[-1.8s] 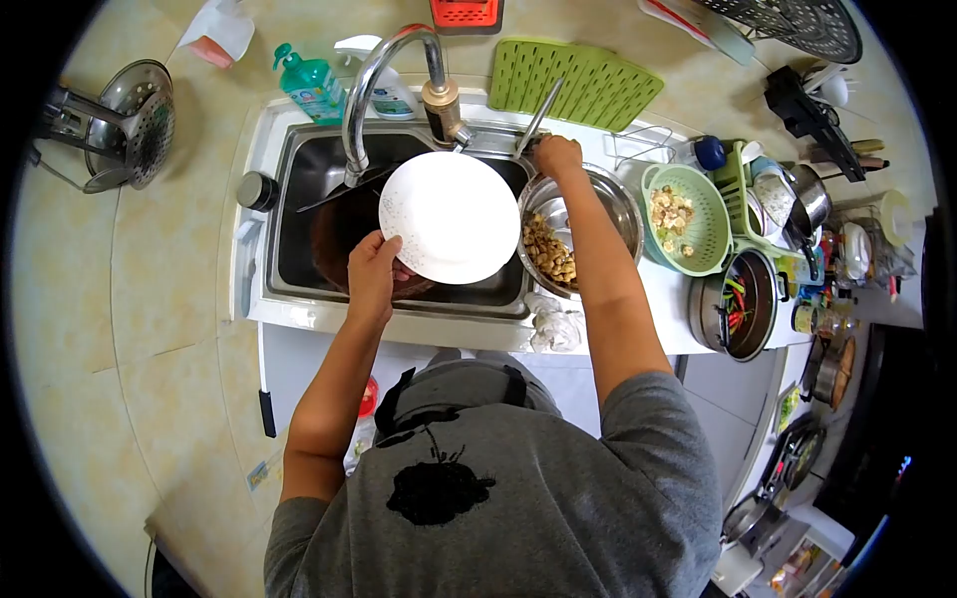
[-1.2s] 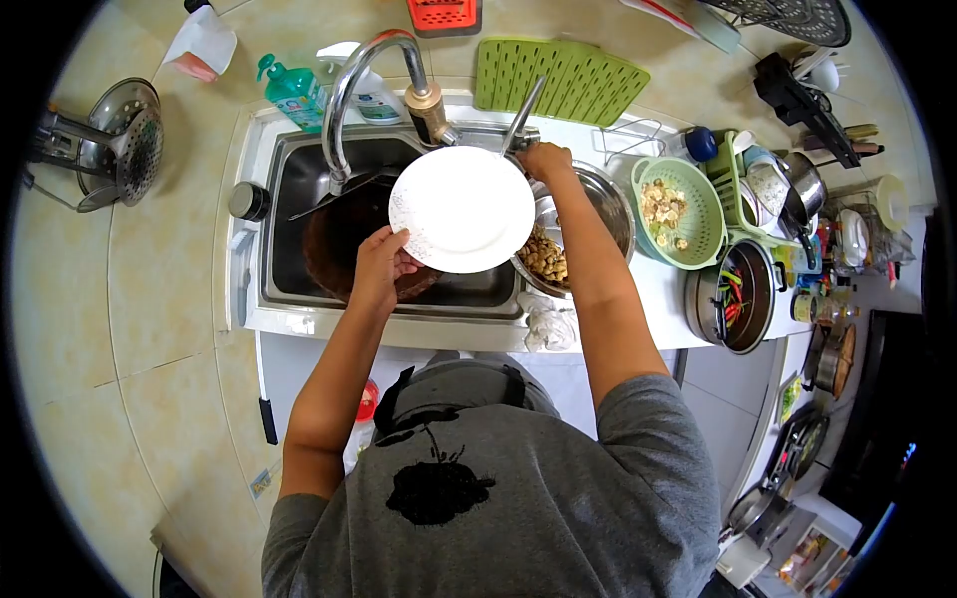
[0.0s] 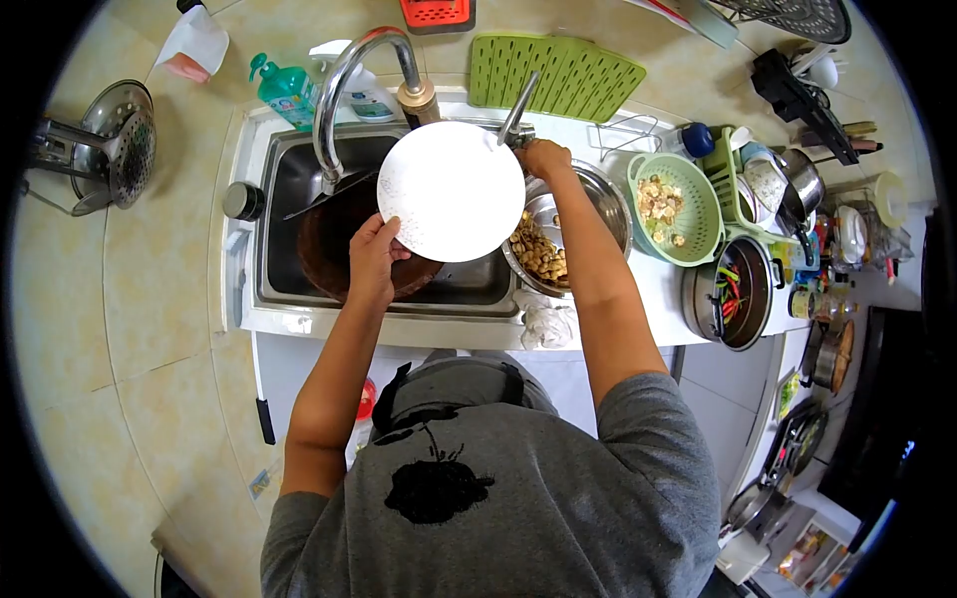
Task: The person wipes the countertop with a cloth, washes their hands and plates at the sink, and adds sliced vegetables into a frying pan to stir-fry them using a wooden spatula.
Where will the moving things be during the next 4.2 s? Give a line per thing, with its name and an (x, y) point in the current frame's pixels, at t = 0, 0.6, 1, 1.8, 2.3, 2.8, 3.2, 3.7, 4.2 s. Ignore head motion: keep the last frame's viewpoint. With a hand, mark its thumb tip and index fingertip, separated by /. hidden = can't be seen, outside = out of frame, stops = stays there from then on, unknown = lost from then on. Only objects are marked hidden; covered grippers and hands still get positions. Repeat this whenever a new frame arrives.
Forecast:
white plate: (452, 191) (458, 192) (457, 191) (456, 192) (454, 198) (446, 232) (458, 282) (544, 363) (680, 409)
left hand: (396, 217)/(404, 217) (404, 218)/(410, 221) (404, 218)/(411, 218) (405, 219)/(411, 221) (404, 228)/(409, 227) (400, 273)/(407, 272) (410, 328)/(415, 318) (489, 388)/(495, 380) (648, 424)/(648, 415)
right hand: (516, 152)/(527, 154) (515, 149)/(532, 152) (517, 142)/(534, 149) (515, 147)/(529, 151) (522, 121)/(528, 133) (517, 123)/(519, 121) (560, 229)/(566, 228) (636, 400)/(645, 392) (672, 454)/(683, 445)

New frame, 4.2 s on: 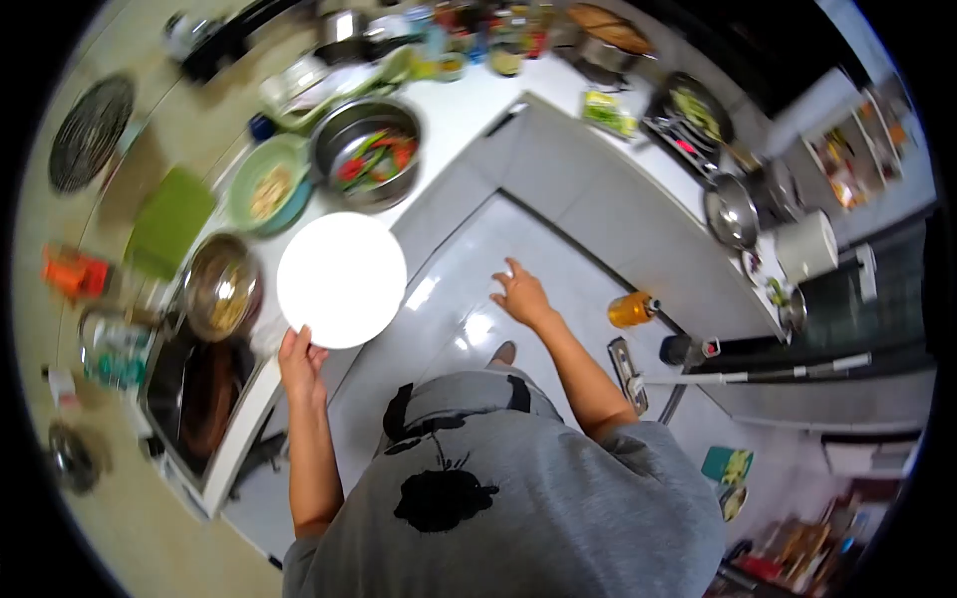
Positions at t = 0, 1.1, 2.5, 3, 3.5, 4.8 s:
white plate: (341, 280) (672, 95) (682, 76) (582, 73) (554, 84) (585, 72)
left hand: (305, 325)/(309, 319) (635, 89)/(635, 94) (650, 78)/(649, 80) (552, 92)/(552, 95) (527, 104)/(526, 106) (668, 134)/(666, 117)
right hand: (493, 298)/(496, 277) (675, 229)/(676, 226) (742, 154)/(739, 150) (726, 155)/(728, 142) (725, 150)/(724, 140) (725, 118)/(726, 121)

